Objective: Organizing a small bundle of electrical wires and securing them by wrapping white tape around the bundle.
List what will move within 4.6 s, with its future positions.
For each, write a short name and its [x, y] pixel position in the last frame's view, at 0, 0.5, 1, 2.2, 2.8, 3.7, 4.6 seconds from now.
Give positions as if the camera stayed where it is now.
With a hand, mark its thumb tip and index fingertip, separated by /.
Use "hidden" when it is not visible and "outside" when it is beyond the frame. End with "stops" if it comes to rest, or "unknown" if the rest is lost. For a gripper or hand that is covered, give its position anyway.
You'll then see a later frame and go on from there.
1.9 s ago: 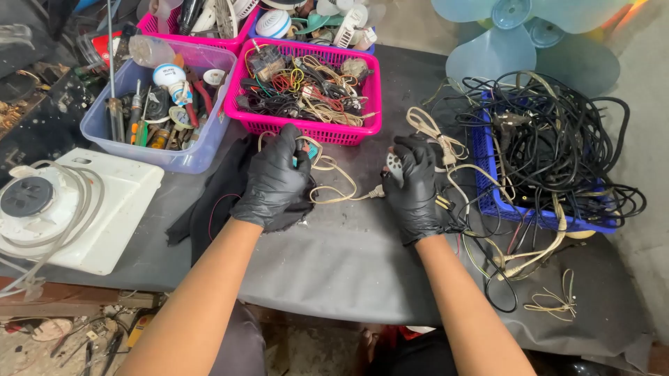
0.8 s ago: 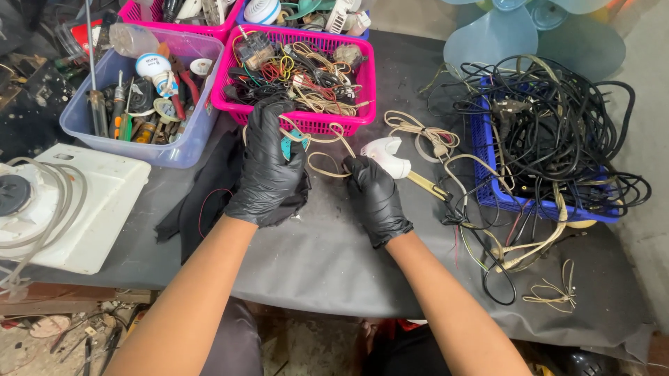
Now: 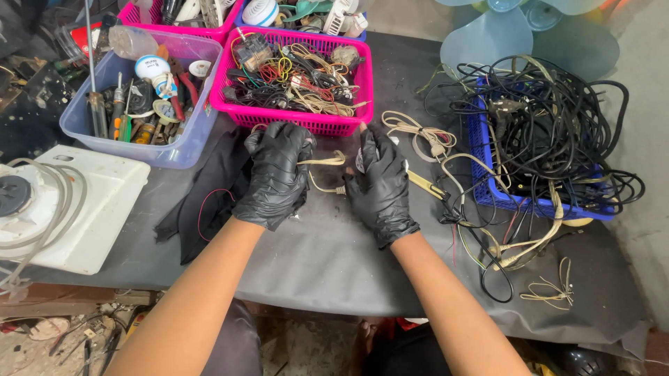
white plastic vented housing with bundled cord: [362, 160] [377, 153] [388, 154] [313, 82] [291, 60] [305, 48] [295, 35]
beige extension cord with teal socket: [319, 163] [285, 144] stops
left hand: [309, 150]/[311, 144] [366, 181]/[378, 127] [387, 172]/[389, 127] [321, 72]/[299, 52] [296, 104]/[284, 46] [327, 87]/[303, 35] [325, 87]/[307, 35]
right hand: [350, 169]/[365, 122] [386, 144]/[405, 117] [403, 142]/[407, 113] [303, 115]/[332, 80] [289, 94]/[313, 40] [299, 71]/[313, 36] [355, 46]/[359, 37]

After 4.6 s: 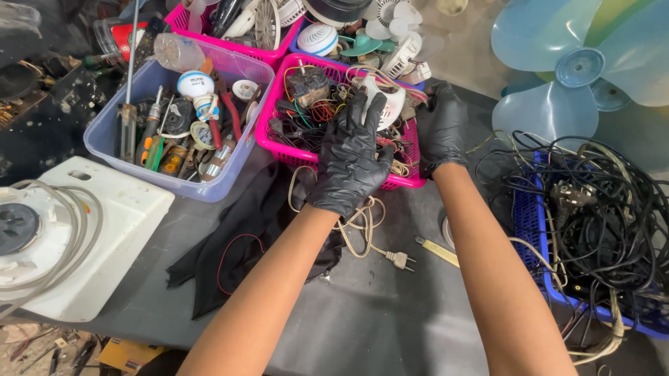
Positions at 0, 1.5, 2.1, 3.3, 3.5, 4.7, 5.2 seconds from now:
white plastic vented housing with bundled cord: [385, 106] [402, 136] stops
beige extension cord with teal socket: [358, 219] [371, 231] [396, 247] [401, 236] [429, 269] [426, 286] [428, 279]
left hand: [388, 149]/[383, 94] [361, 187]/[362, 174] [331, 190]/[342, 160] [357, 203]/[368, 173] [408, 239]/[430, 199] [394, 216]/[401, 218] [416, 243]/[424, 208]
right hand: [420, 104]/[426, 96] [369, 236]/[386, 200] [435, 227]/[428, 219] [438, 231]/[436, 205] [417, 236]/[429, 199] [399, 251]/[401, 223] [407, 244]/[413, 212]

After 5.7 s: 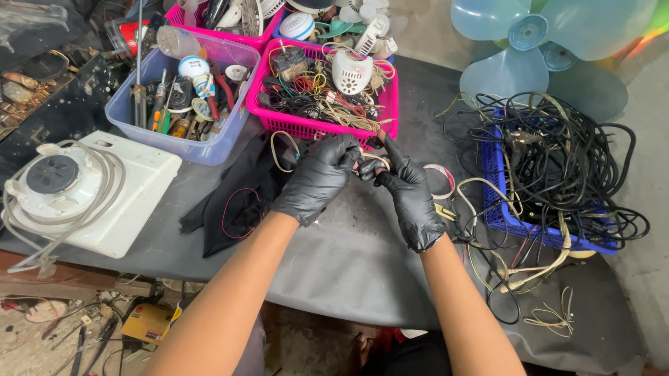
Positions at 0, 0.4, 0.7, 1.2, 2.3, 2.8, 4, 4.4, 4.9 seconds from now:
beige extension cord with teal socket: [369, 158] [361, 141] [360, 135] [363, 150] [367, 150] [368, 155] [378, 162] [377, 145] [372, 159]
left hand: [358, 153]/[363, 154] [336, 128]/[342, 140] [335, 131]/[334, 106] [350, 146]/[350, 139] [376, 157]/[377, 131] [375, 166]/[376, 135] [380, 176]/[383, 163] [356, 167]/[366, 157] [360, 169]/[371, 158]
right hand: [373, 170]/[381, 135] [371, 170]/[374, 151] [383, 161]/[384, 151] [375, 160]/[378, 153] [361, 157]/[360, 150] [362, 165]/[365, 153] [387, 147]/[387, 143] [392, 150]/[402, 134] [377, 165]/[378, 128]

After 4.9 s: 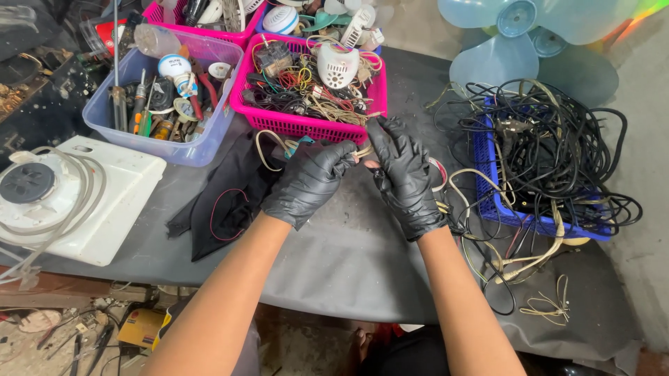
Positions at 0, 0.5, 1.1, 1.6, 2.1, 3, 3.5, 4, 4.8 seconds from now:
beige extension cord with teal socket: [361, 154] [359, 151] [357, 154] [365, 146] [369, 140] [367, 143] [376, 144] [376, 158] [367, 155]
left hand: [348, 165]/[360, 153] [347, 162]/[355, 144] [356, 162]/[356, 142] [350, 147]/[356, 149] [355, 156]/[370, 147] [362, 164]/[371, 136] [366, 167]/[366, 147] [353, 167]/[358, 137] [350, 137]/[359, 130]
right hand: [367, 160]/[365, 122] [367, 155]/[372, 151] [363, 159]/[360, 147] [374, 147]/[374, 144] [382, 145]/[369, 155] [361, 141]/[350, 151] [365, 137]/[367, 138] [396, 130]/[387, 136] [389, 126]/[369, 144]

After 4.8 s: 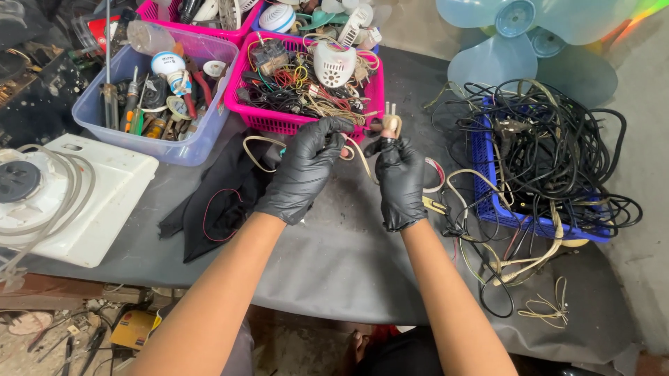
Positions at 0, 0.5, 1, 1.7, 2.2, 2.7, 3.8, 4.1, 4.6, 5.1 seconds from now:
beige extension cord with teal socket: [364, 155] [355, 147] [356, 145] [349, 156] [349, 153] [346, 157] [363, 146] [369, 146] [375, 149] [370, 168]
left hand: [346, 136]/[355, 129] [344, 145]/[344, 132] [336, 157]/[343, 136] [338, 160]/[339, 142] [336, 153]/[344, 139] [327, 152]/[335, 136] [352, 158]/[354, 152] [354, 169]/[350, 154] [366, 178]/[370, 135] [354, 175]/[366, 145]
right hand: [386, 124]/[365, 143] [337, 151]/[347, 139] [353, 155]/[353, 147] [325, 163]/[339, 153] [343, 155]/[345, 147] [332, 163]/[341, 149] [345, 139]/[343, 157] [352, 132]/[349, 141] [387, 128]/[377, 153] [381, 125]/[366, 145]

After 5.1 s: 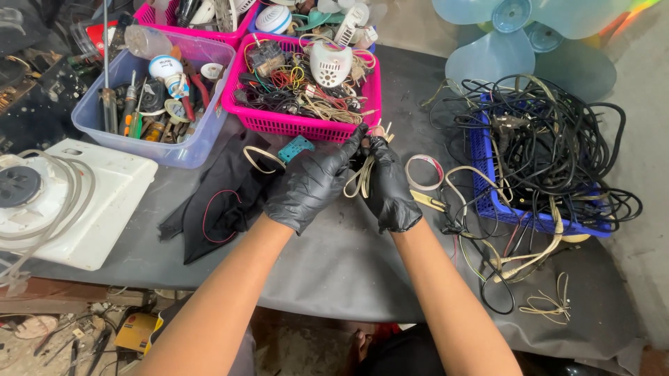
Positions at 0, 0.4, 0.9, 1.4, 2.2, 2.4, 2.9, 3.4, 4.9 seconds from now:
beige extension cord with teal socket: [366, 167] [374, 165] [384, 178] [358, 150] [345, 162] [346, 159] [342, 162] [344, 160] [362, 151]
left hand: [350, 175]/[361, 144] [355, 170]/[369, 147] [365, 193]/[363, 166] [349, 168]/[346, 108] [334, 162]/[348, 129] [338, 159]/[350, 125] [341, 169]/[341, 155] [342, 162]/[336, 160] [351, 169]/[346, 174]
right hand: [376, 123]/[361, 144] [393, 124]/[376, 135] [407, 122]/[395, 137] [339, 148]/[343, 157] [329, 162]/[337, 158] [346, 180]/[350, 141] [341, 178]/[347, 150] [330, 172]/[330, 145] [355, 134]/[354, 142]

